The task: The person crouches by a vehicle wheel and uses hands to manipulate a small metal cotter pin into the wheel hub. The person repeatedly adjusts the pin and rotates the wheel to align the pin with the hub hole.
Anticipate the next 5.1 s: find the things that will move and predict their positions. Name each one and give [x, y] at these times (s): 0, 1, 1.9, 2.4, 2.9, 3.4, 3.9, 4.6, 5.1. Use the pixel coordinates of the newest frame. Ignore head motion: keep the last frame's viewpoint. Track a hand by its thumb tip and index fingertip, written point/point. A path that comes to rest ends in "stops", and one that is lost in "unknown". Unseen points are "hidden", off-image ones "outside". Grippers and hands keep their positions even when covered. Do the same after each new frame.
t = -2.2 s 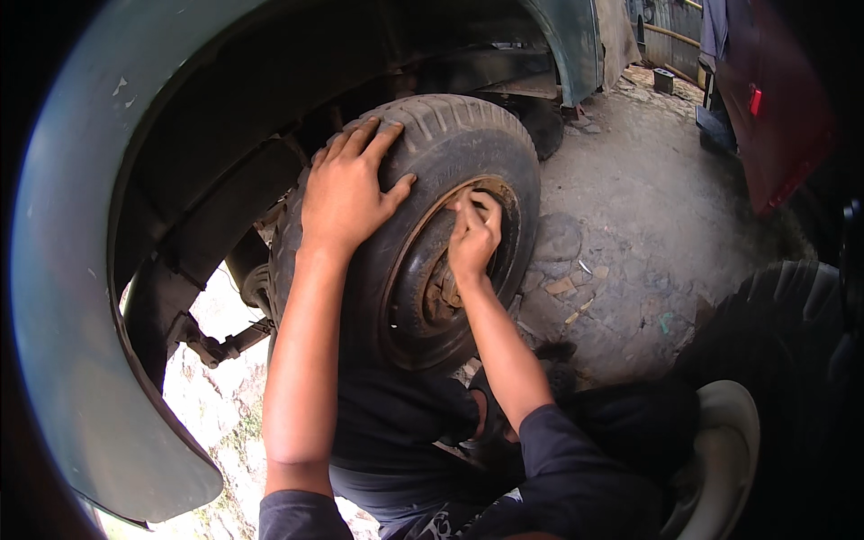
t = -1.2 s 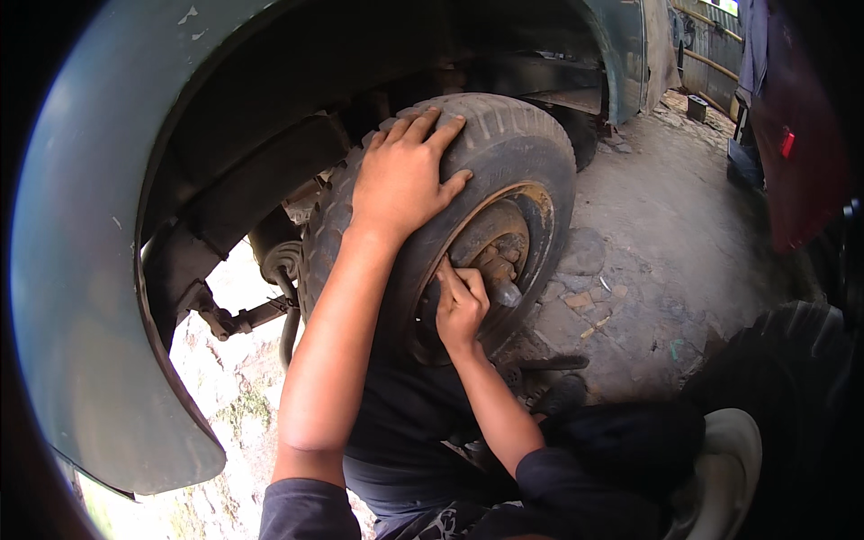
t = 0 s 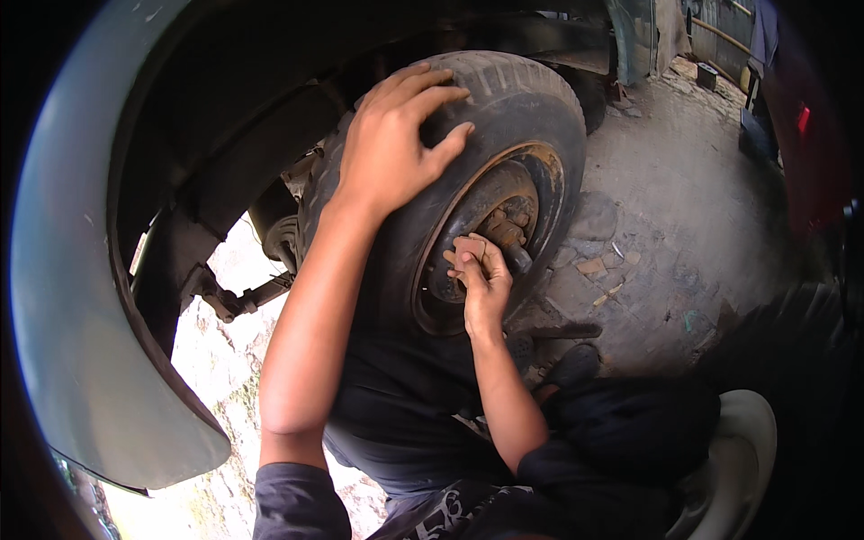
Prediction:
small brown piece of sandpaper: [470, 250] [429, 293] [471, 329] [475, 325] [472, 320] [486, 312] [499, 304] [511, 281] [493, 300]
left hand: [459, 128]/[460, 93] [472, 215]/[479, 203] [490, 282]/[503, 261] [484, 289]/[494, 275] [474, 300]/[484, 287] [479, 296]/[488, 286] stops
right hand: [463, 250]/[467, 234] [420, 288]/[425, 285] [467, 330]/[463, 322] [471, 330]/[466, 320] [470, 323]/[468, 313] [463, 333]/[456, 312] [492, 331]/[492, 299] [477, 315]/[505, 284] [463, 333]/[492, 297]

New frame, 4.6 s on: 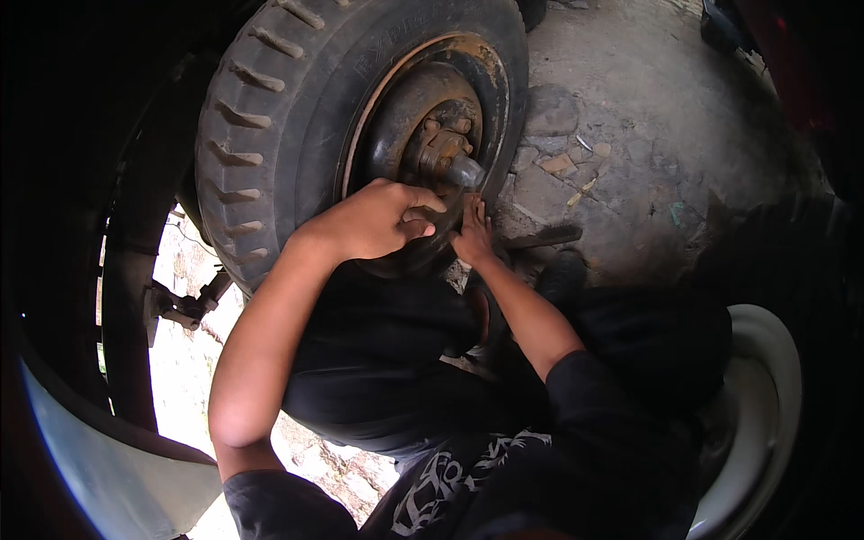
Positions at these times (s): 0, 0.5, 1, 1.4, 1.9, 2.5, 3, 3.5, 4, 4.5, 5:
small brown piece of sandpaper: [473, 197] [457, 221] [456, 218] [496, 146] [500, 132] [497, 152] [489, 177] [500, 172] [498, 126] [500, 140] [477, 138]
left hand: [431, 231]/[439, 209] [427, 229]/[442, 209] [400, 229]/[443, 211] [400, 235]/[445, 217] [400, 229]/[447, 211] [402, 228]/[444, 211] [410, 231]/[436, 218] [422, 228]/[439, 212] [449, 193]/[476, 168] [444, 145]/[452, 129] [447, 144]/[457, 128]
right hand: [444, 241]/[466, 201] [434, 263]/[456, 218] [426, 259]/[454, 216] [471, 191]/[494, 144] [474, 182]/[498, 136] [485, 183]/[495, 150] [476, 211]/[486, 174] [496, 169]/[497, 166] [502, 124]/[500, 115] [493, 135]/[495, 126] [474, 139]/[482, 137]

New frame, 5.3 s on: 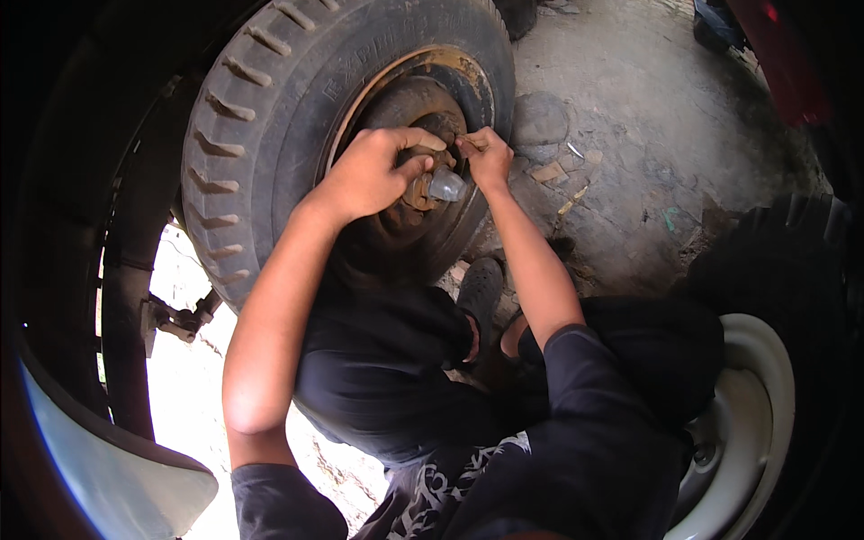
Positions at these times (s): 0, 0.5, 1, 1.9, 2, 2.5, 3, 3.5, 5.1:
small brown piece of sandpaper: [464, 144] [467, 174] [443, 207] [468, 174] [473, 168] [493, 141] [392, 203] [414, 237] [456, 201]
left hand: [427, 162]/[440, 146] [424, 150]/[437, 136] [427, 154]/[439, 140] [432, 159]/[444, 144] [431, 158]/[443, 141] [426, 148]/[438, 124] [423, 144]/[426, 91] [420, 159]/[423, 112] [421, 165]/[428, 116]
right hand: [462, 143]/[466, 145] [455, 179]/[466, 173] [441, 200]/[448, 201] [448, 198]/[455, 192] [450, 197]/[455, 191] [489, 140]/[493, 140] [389, 202]/[391, 193] [415, 242]/[412, 234] [452, 208]/[458, 192]

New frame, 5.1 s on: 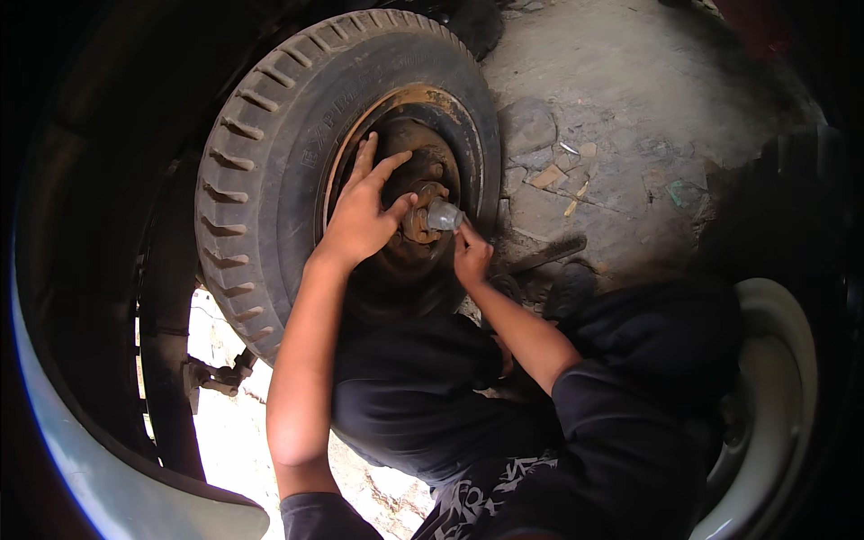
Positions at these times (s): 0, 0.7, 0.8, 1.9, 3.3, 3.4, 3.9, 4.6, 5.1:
small brown piece of sandpaper: [460, 221] [459, 214] [459, 207] [459, 162] hidden hidden [399, 131] [390, 127] hidden
left hand: [410, 199]/[407, 152] [417, 201]/[406, 163] [418, 202]/[405, 166] [407, 162]/[407, 152] [399, 161]/[404, 127] [398, 161]/[408, 128] [387, 171]/[373, 143] [400, 178]/[371, 146] [313, 135]/[318, 100]
right hand: [458, 229]/[460, 213] [439, 242]/[455, 213] [447, 230]/[461, 200] [461, 175]/[459, 158] [421, 163]/[416, 117] [422, 154]/[416, 113] [426, 170]/[401, 123] [406, 165]/[395, 121] [392, 156]/[386, 127]

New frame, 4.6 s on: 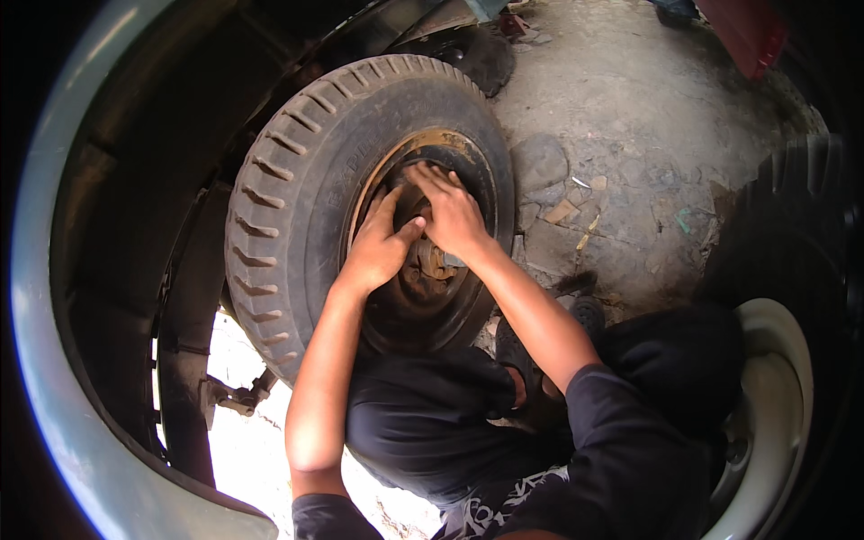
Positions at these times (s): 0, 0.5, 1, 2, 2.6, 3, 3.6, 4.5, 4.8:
small brown piece of sandpaper: [412, 170] hidden hidden hidden hidden hidden [378, 254] [416, 234] [400, 234]
left hand: [421, 220]/[394, 188] [342, 180]/[347, 148] [352, 191]/[374, 164] [362, 191]/[387, 171] [319, 204]/[341, 175] [323, 208]/[345, 178] [323, 201]/[347, 175] [317, 198]/[344, 174] [320, 193]/[345, 172]
right hand: [426, 207]/[416, 164] [413, 198]/[408, 170] [407, 195]/[401, 181] [400, 207]/[409, 177] [373, 272]/[376, 226] [379, 295]/[372, 256] [392, 276]/[378, 263] [419, 238]/[418, 217] [389, 232]/[395, 221]

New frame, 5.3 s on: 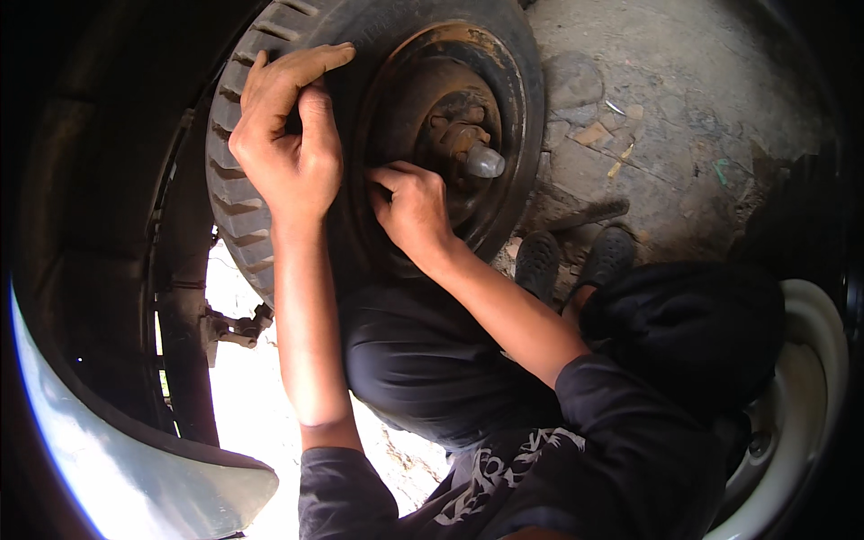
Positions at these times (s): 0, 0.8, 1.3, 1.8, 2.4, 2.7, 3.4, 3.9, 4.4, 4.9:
small brown piece of sandpaper: [373, 175] [393, 200] [394, 218] [393, 223] [431, 183] [413, 178] [428, 171] [428, 165] [421, 172] [433, 185]
left hand: [310, 83]/[344, 55] [313, 87]/[347, 58] [318, 83]/[353, 58] [322, 84]/[357, 59] [328, 83]/[363, 59] [331, 89]/[362, 66] [327, 84]/[364, 62] [332, 78]/[376, 57] [330, 86]/[373, 60] [334, 76]/[373, 55]
right hand: [375, 187]/[368, 168] [395, 197]/[396, 184] [394, 223]/[396, 211] [401, 228]/[394, 218] [428, 186]/[436, 178] [403, 173]/[422, 172] [410, 173]/[424, 181] [407, 166]/[417, 167] [404, 173]/[418, 180] [417, 182]/[431, 192]

